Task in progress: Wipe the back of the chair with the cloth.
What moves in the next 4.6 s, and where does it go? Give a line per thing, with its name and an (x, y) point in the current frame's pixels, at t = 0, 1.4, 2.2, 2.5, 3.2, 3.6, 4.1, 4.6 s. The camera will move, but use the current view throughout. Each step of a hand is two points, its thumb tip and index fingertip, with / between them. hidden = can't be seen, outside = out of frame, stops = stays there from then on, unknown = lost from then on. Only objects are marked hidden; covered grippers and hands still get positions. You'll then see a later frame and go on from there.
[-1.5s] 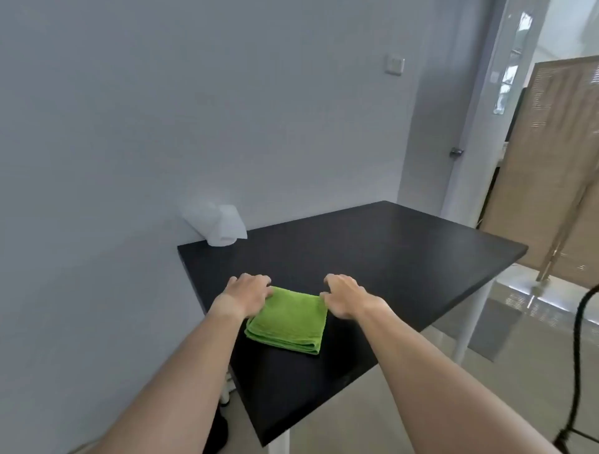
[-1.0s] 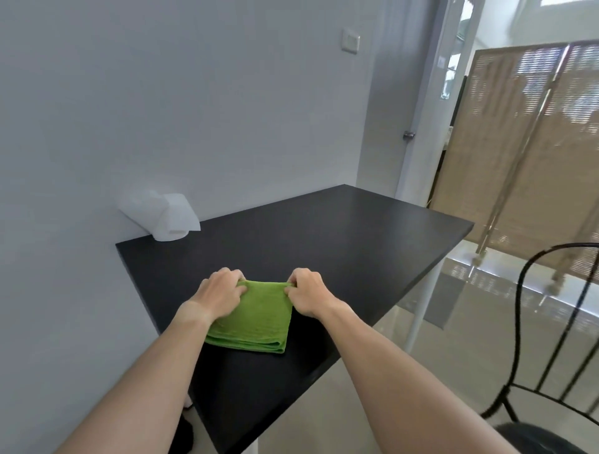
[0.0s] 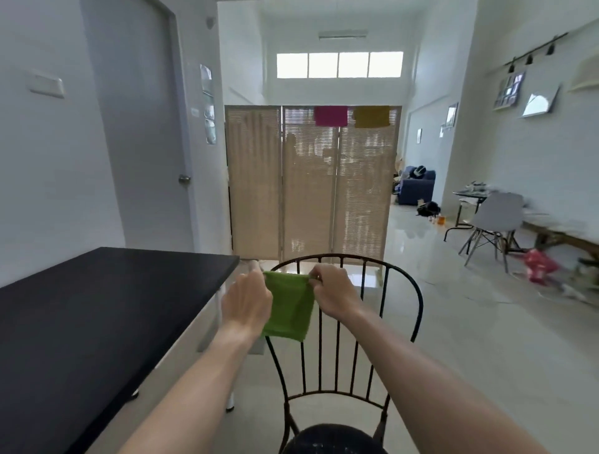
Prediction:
green cloth: (286, 305) (315, 272) (350, 273) (339, 273) (336, 264) (334, 305) (368, 281) (362, 320)
left hand: (253, 275)/(260, 277) (341, 273)/(335, 249) (376, 280)/(375, 255) (366, 271)/(354, 248) (352, 264)/(346, 244) (353, 310)/(338, 289) (393, 274)/(375, 254) (383, 325)/(373, 299)
right hand: (315, 280)/(308, 284) (365, 283)/(368, 251) (382, 282)/(413, 258) (381, 292)/(413, 268) (382, 298)/(413, 269) (393, 268)/(401, 243) (401, 270)/(405, 247) (421, 279)/(405, 249)

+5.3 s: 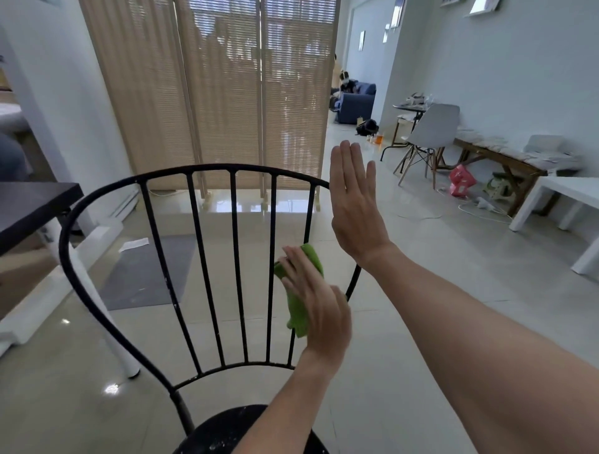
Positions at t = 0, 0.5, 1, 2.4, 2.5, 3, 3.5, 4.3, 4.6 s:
green cloth: (299, 288) (331, 329) (326, 325) (215, 306) (217, 307) (163, 165) (109, 211) (119, 204) (150, 257)
left hand: (324, 288)/(288, 251) (354, 332)/(327, 293) (351, 333)/(315, 293) (240, 300)/(217, 273) (243, 304)/(218, 274) (173, 130)/(118, 99) (139, 183)/(95, 150) (152, 180)/(161, 152) (170, 252)/(136, 230)
right hand: (365, 207)/(342, 151) (363, 210)/(340, 152) (319, 187)/(339, 149) (333, 186)/(337, 152) (332, 186)/(336, 152) (334, 189)/(335, 155) stops

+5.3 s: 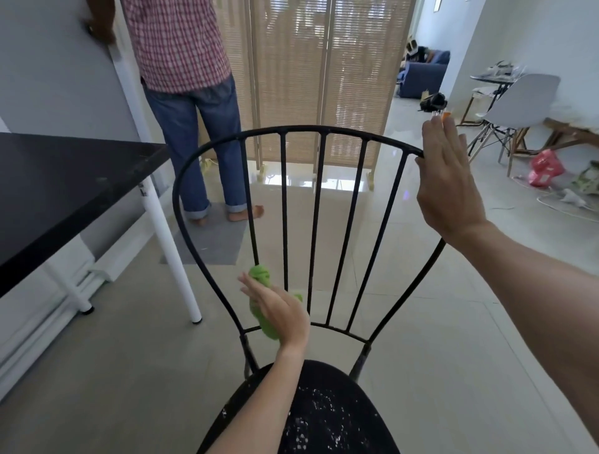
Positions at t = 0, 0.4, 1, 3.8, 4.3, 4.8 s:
green cloth: (268, 301) (289, 210) (300, 309) hidden (326, 276) (217, 358)
left hand: (268, 285)/(240, 274) (329, 193)/(301, 170) (310, 301)/(290, 277) unknown
right hand: (432, 162)/(433, 124) (432, 162)/(434, 123) (428, 157)/(436, 120) (349, 285)/(354, 242) (363, 324)/(354, 278) (361, 332)/(358, 287)

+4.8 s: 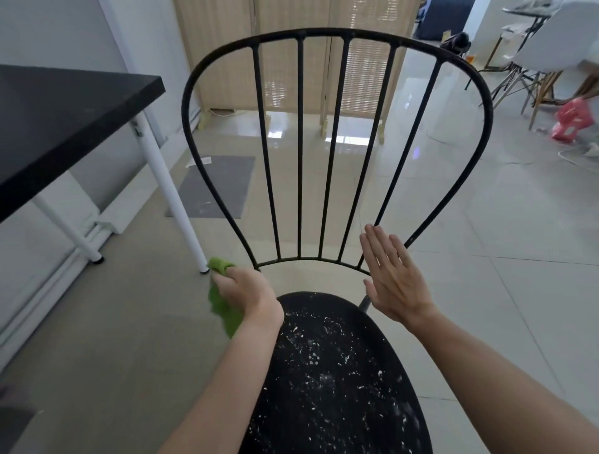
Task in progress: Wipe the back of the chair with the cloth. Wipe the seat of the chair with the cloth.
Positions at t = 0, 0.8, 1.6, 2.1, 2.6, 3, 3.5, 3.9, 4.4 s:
green cloth: (226, 296) (244, 258) (279, 320) (297, 322) (295, 322) (272, 409) (332, 333) (337, 400) (321, 435)
left hand: (216, 265)/(237, 263) (241, 242)/(227, 236) (305, 340)/(309, 311) (339, 338)/(320, 302) (319, 342)/(310, 308) (311, 443)/(295, 390) (361, 356)/(353, 320) (353, 450)/(373, 414) outside/(333, 419)
right hand: (369, 275)/(369, 230) (357, 263)/(361, 219) (352, 341)/(371, 308) (365, 358)/(383, 326) (374, 372)/(382, 329) (370, 382)/(379, 339) (366, 374)/(388, 336) (364, 382)/(364, 341) (376, 376)/(390, 344)

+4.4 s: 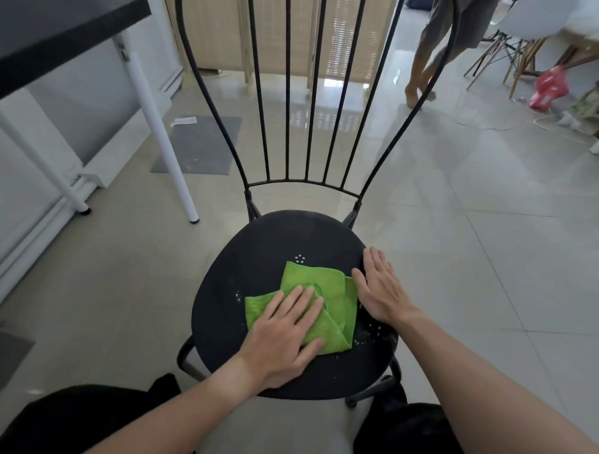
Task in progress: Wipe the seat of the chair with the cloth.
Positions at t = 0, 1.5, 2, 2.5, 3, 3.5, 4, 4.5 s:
green cloth: (307, 307) (316, 305) (346, 357) (229, 302) (306, 241) (307, 303) (224, 285) (318, 237)
left hand: (322, 338)/(318, 297) (346, 323)/(332, 290) (362, 392)/(369, 339) (253, 312)/(236, 278) (330, 252)/(320, 224) (310, 328)/(337, 296) (234, 299)/(234, 264) (335, 249)/(336, 223)
right hand: (355, 269)/(369, 247) (350, 264)/(355, 249) (348, 268)/(356, 247) (346, 278)/(354, 251) (340, 277)/(365, 244) (344, 278)/(368, 244) (350, 281)/(355, 251) (344, 277)/(372, 244)

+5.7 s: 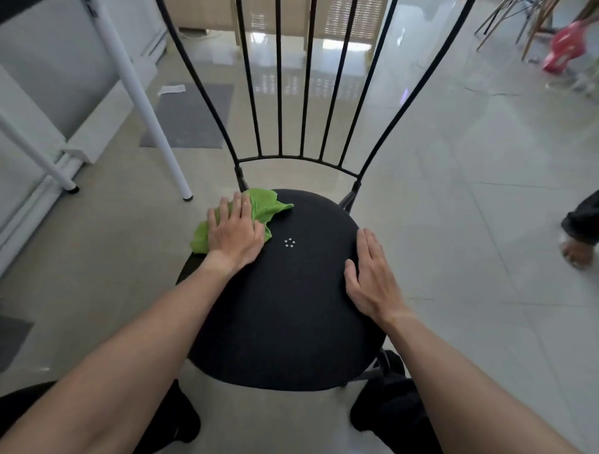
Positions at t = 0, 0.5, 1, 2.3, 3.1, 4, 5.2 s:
green cloth: (239, 221) (291, 238) (286, 287) (294, 324) (292, 292) (286, 300) (279, 308)
left hand: (257, 221)/(244, 194) (311, 254)/(310, 221) (306, 316)/(303, 275) (257, 330)/(266, 330) (279, 254)/(281, 242) (243, 283)/(251, 241) (224, 332)/(249, 324)
right hand: (350, 259)/(363, 227) (349, 259)/(361, 230) (352, 264)/(360, 234) (329, 350)/(339, 367) (330, 262)/(331, 260) (323, 284)/(327, 245) (311, 326)/(307, 337)

